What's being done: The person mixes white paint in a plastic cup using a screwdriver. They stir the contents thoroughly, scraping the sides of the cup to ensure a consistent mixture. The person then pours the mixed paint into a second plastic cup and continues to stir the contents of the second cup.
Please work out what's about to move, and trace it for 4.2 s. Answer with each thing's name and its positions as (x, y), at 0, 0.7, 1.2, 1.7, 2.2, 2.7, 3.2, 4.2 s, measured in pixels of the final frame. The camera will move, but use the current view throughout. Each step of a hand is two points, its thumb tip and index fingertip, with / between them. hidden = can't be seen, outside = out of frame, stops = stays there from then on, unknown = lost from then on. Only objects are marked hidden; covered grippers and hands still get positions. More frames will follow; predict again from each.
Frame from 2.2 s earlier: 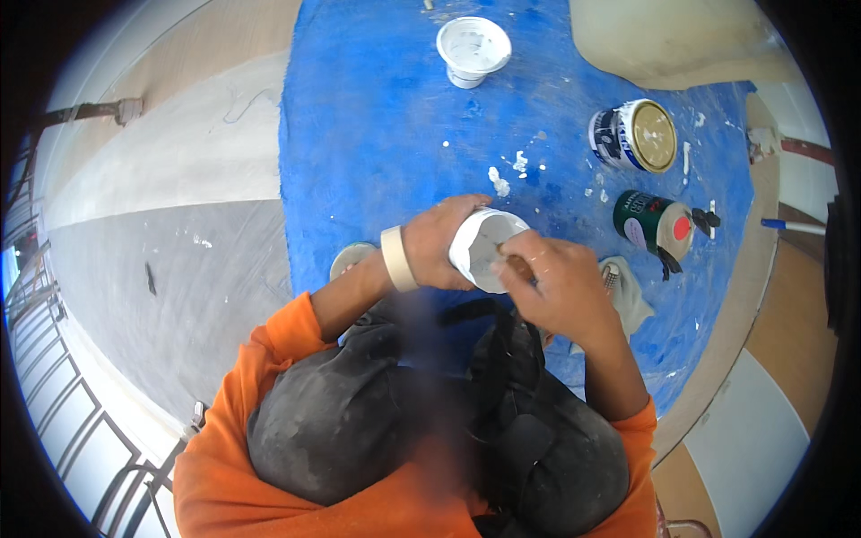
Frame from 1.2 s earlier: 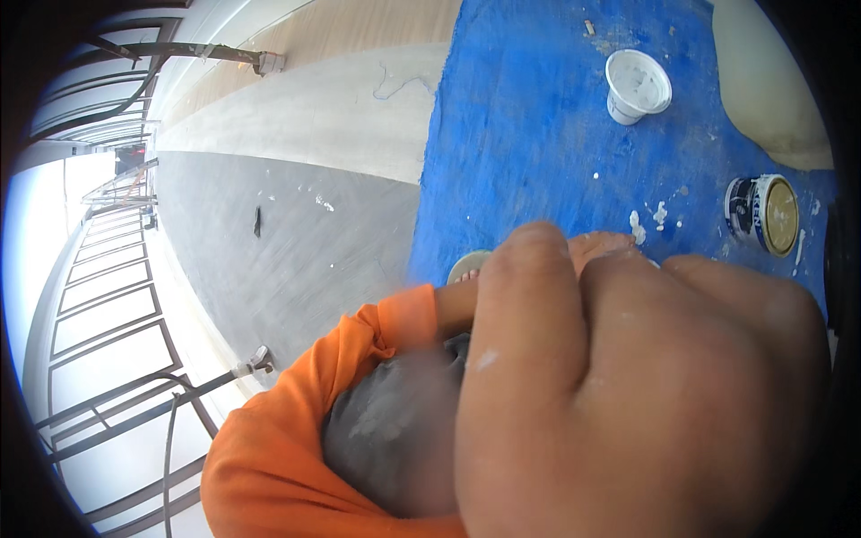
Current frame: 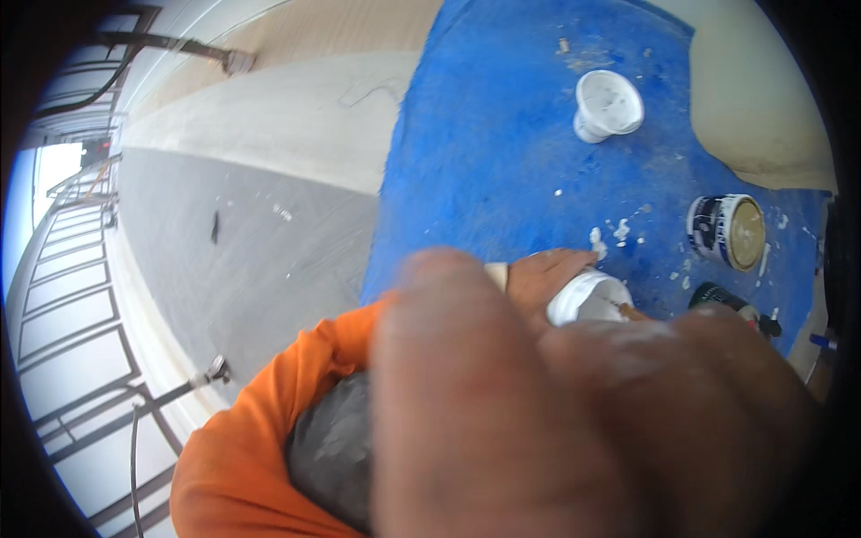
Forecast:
white paint-coated plastic mixing cup: (588, 300) (582, 282) (596, 297) (580, 315) (577, 310) (576, 313) (577, 303) (575, 293)
brown-handled screwdriver: (627, 311) (630, 308) (631, 307) (622, 322) (589, 342) (596, 334) (589, 336) (588, 331)
left hand: (558, 344)/(595, 256) (554, 346)/(587, 259) (563, 342)/(600, 256) (557, 344)/(594, 258) (552, 339)/(587, 258) (554, 339)/(577, 273) (554, 342)/(569, 250) (553, 340)/(560, 242)
right hand: (605, 372)/(628, 308) (599, 379)/(615, 307) (613, 394)/(625, 312) (612, 332)/(634, 310) (587, 351)/(603, 347) (585, 350)/(603, 345) stops

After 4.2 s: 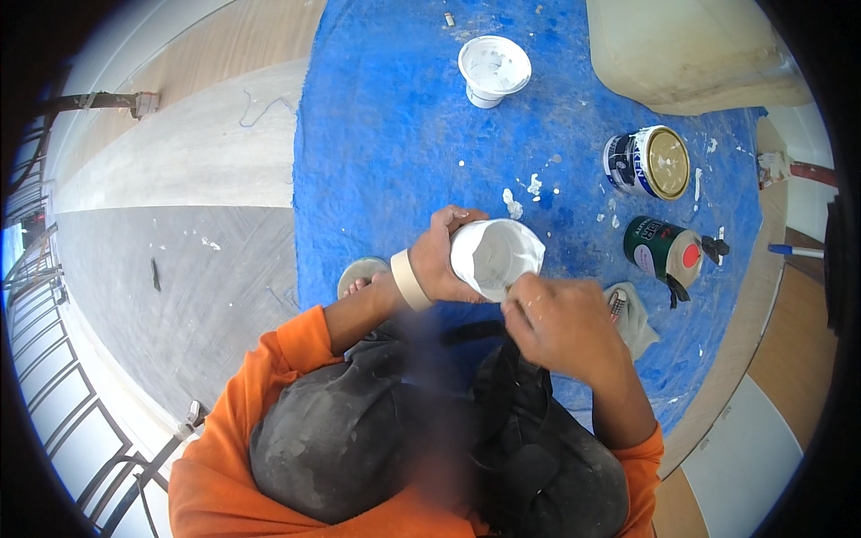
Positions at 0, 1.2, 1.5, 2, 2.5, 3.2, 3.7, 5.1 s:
white paint-coated plastic mixing cup: (495, 257) (498, 272) stops
brown-handled screwdriver: (509, 292) (530, 269) (526, 283) (529, 275) (525, 268) (513, 301) (521, 288) (500, 300)
left hand: (486, 306)/(468, 211) (485, 315)/(487, 220) stops
right hand: (508, 305)/(526, 301) (522, 286)/(538, 280) (520, 296)/(533, 289) (518, 294)/(535, 286) (517, 292)/(530, 283) (515, 309)/(523, 300) stops

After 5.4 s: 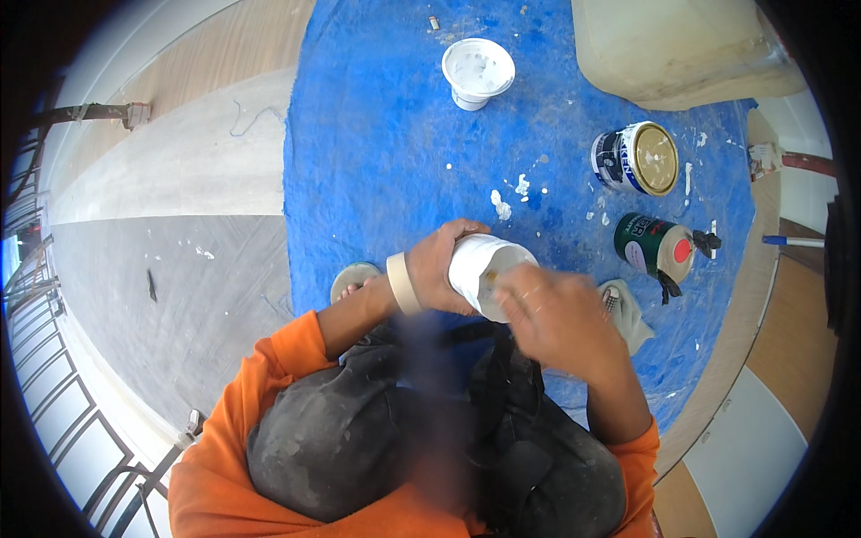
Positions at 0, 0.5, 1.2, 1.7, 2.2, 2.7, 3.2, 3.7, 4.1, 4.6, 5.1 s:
brown-handled screwdriver: (496, 278) (489, 291) (506, 294) (506, 290) (507, 289) (503, 295) (504, 283) (511, 287) (503, 282) (502, 296) (500, 312)
right hand: (507, 293)/(520, 284) (505, 300)/(518, 291) (507, 304)/(519, 295) (506, 300)/(523, 290) (510, 303)/(522, 293) (505, 305)/(517, 294) (508, 297)/(524, 291) (506, 298)/(522, 293) (510, 291)/(527, 287) (509, 308)/(518, 294) (500, 319)/(508, 303)

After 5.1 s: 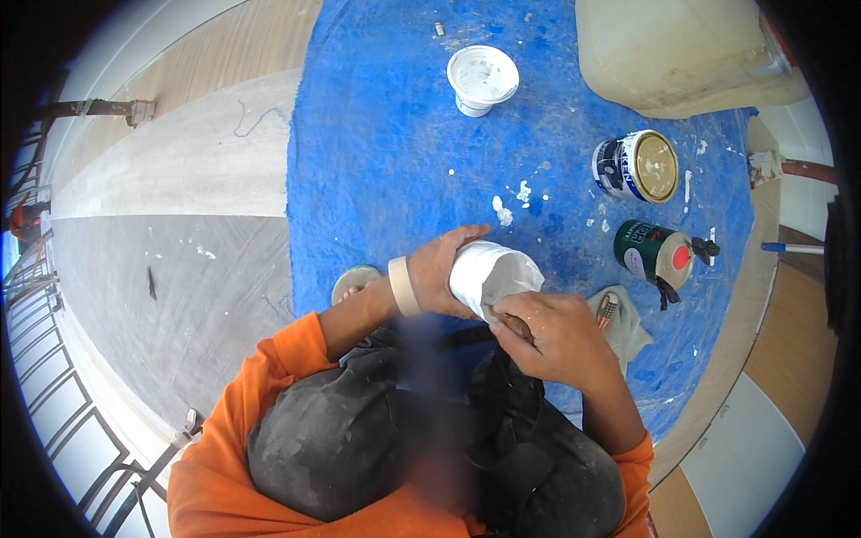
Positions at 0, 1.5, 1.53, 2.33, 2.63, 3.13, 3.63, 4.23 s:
white paint-coated plastic mixing cup: (492, 278) (493, 278) (491, 279) (484, 278) (485, 278) (485, 281) (486, 282) (465, 258)
brown-handled screwdriver: (502, 316) (501, 313) (508, 302) (517, 290) (522, 283) (514, 287) (510, 291) (512, 279)
left hand: (477, 319)/(485, 229) (473, 320)/(481, 237) (474, 320)/(482, 237) (469, 320)/(479, 235) (469, 317)/(476, 234) (470, 318)/(479, 238) (471, 318)/(482, 237) (442, 294)/(460, 211)
right hand: (501, 323)/(509, 307) (504, 309)/(513, 302) (507, 305)/(516, 299) (514, 308)/(512, 293) (515, 309)/(511, 292) (514, 308)/(512, 296) (510, 312)/(509, 296) (515, 282)/(520, 267)

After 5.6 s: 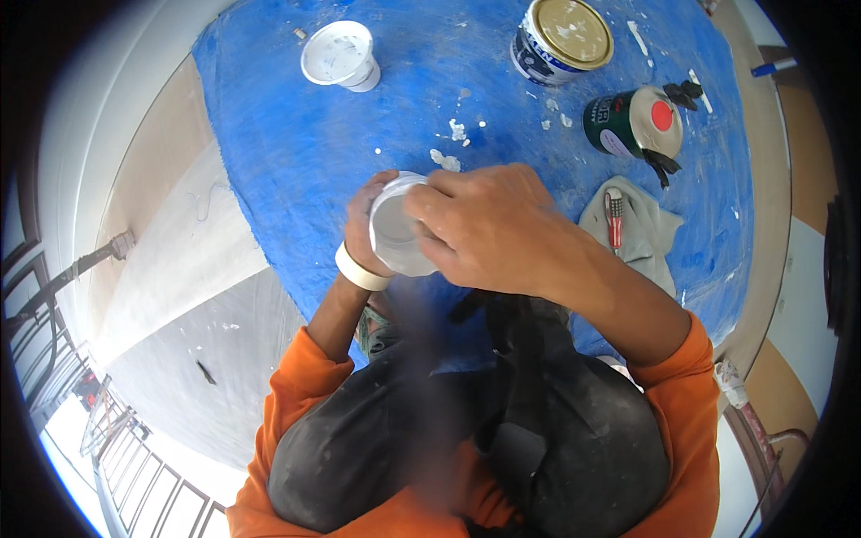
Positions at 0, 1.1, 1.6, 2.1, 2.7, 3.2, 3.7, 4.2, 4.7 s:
white paint-coated plastic mixing cup: (402, 226) (422, 224) (422, 221) (420, 221) (424, 223) stops
brown-handled screwdriver: hidden (449, 220) (433, 252) (429, 232) (448, 215) (446, 208) (436, 220) (426, 249) (420, 228)
left hand: (418, 211)/(412, 182) (412, 216)/(424, 186) (388, 197)/(419, 175) (430, 228)/(430, 183) (424, 227)/(432, 187) (445, 238)/(418, 181) (449, 243)/(415, 180) (434, 224)/(423, 181) (427, 220)/(432, 186)
right hand: (423, 240)/(425, 223) (437, 243)/(444, 230) (434, 270)/(434, 249) (440, 259)/(435, 248) (445, 234)/(455, 216) (442, 228)/(452, 209) (440, 239)/(452, 219) (439, 255)/(451, 241) (443, 254)/(448, 243)

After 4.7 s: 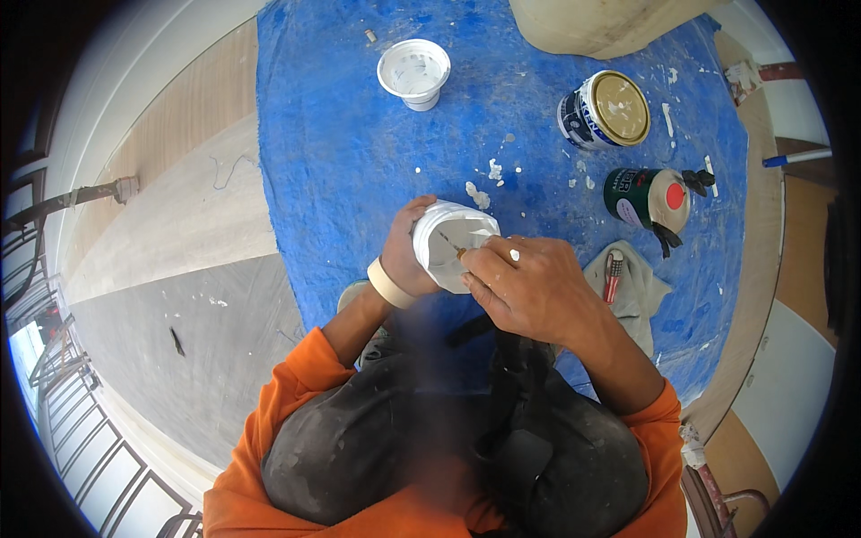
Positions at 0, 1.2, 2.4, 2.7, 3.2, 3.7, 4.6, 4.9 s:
white paint-coated plastic mixing cup: (453, 245) (455, 247) (485, 233) (494, 222) (494, 221) (486, 234) (496, 216) (489, 221)
brown-handled screwdriver: (460, 252) (475, 268) (512, 231) (520, 222) (528, 236) (516, 239) (513, 238) (509, 243)
left hand: (454, 245)/(462, 215) (466, 269)/(448, 205) (487, 270)/(463, 196) (490, 262)/(468, 189) (494, 261)/(471, 189) (485, 266)/(476, 204) (491, 258)/(471, 186) (488, 262)/(466, 188)
right hand: (474, 279)/(483, 270) (480, 274)/(495, 265) (515, 237)/(520, 228) (527, 232)/(530, 222) (533, 232)/(537, 222) (512, 244)/(516, 231) (509, 236)/(519, 218) (502, 243)/(514, 218)

